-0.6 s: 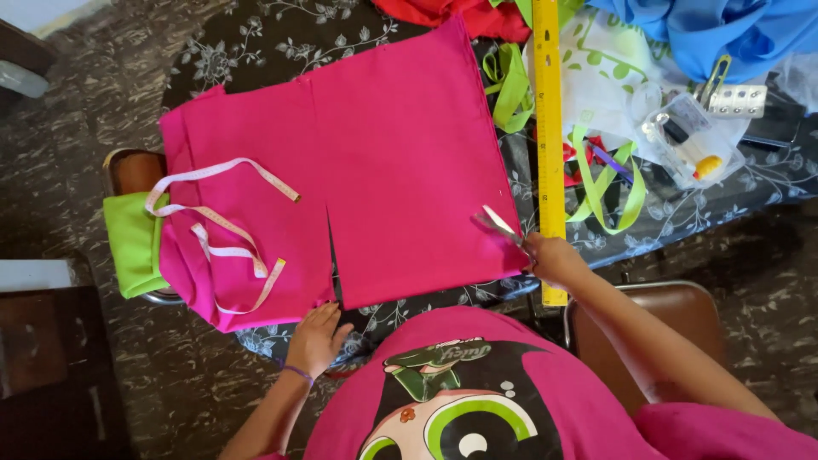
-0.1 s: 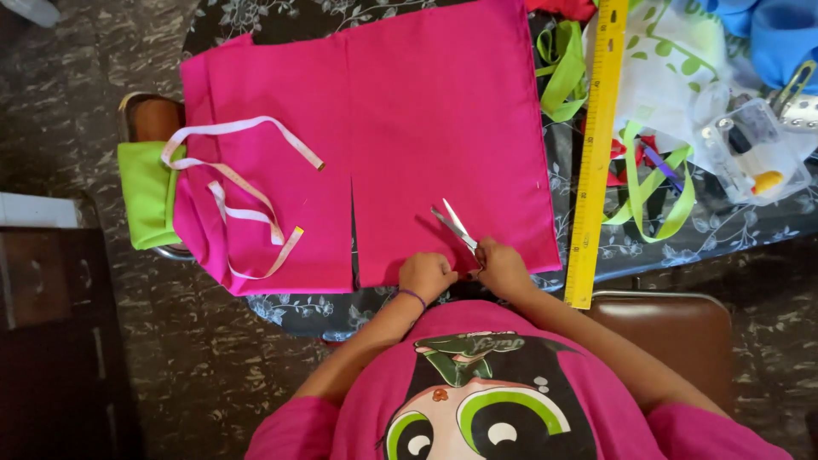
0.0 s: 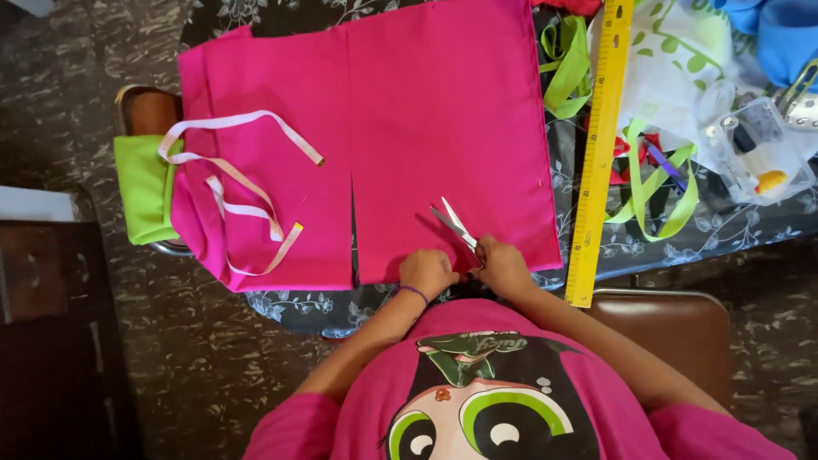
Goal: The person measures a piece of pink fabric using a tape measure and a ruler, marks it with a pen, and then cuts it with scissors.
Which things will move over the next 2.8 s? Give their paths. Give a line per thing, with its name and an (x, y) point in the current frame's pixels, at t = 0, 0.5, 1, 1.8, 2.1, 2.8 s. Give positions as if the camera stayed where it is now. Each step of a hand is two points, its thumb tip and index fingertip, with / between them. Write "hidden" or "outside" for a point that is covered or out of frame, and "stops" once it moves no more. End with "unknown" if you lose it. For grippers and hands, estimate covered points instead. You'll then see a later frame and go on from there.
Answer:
metal scissors: (463, 233) (462, 236) (492, 232) (569, 224) (571, 230) (615, 175)
rectangular pink fabric piece: (450, 147) (447, 144) (446, 145) (446, 142) (447, 141) (436, 120)
left hand: (462, 278)/(449, 276) (459, 279)/(450, 277) (421, 283)/(414, 280) (358, 274)/(346, 266) (373, 271)/(356, 261) (350, 228)/(346, 236)
right hand: (472, 275)/(484, 258) (473, 280)/(483, 258) (509, 276)/(515, 255) (561, 266)/(574, 252) (552, 264)/(568, 260) (591, 176)/(616, 162)

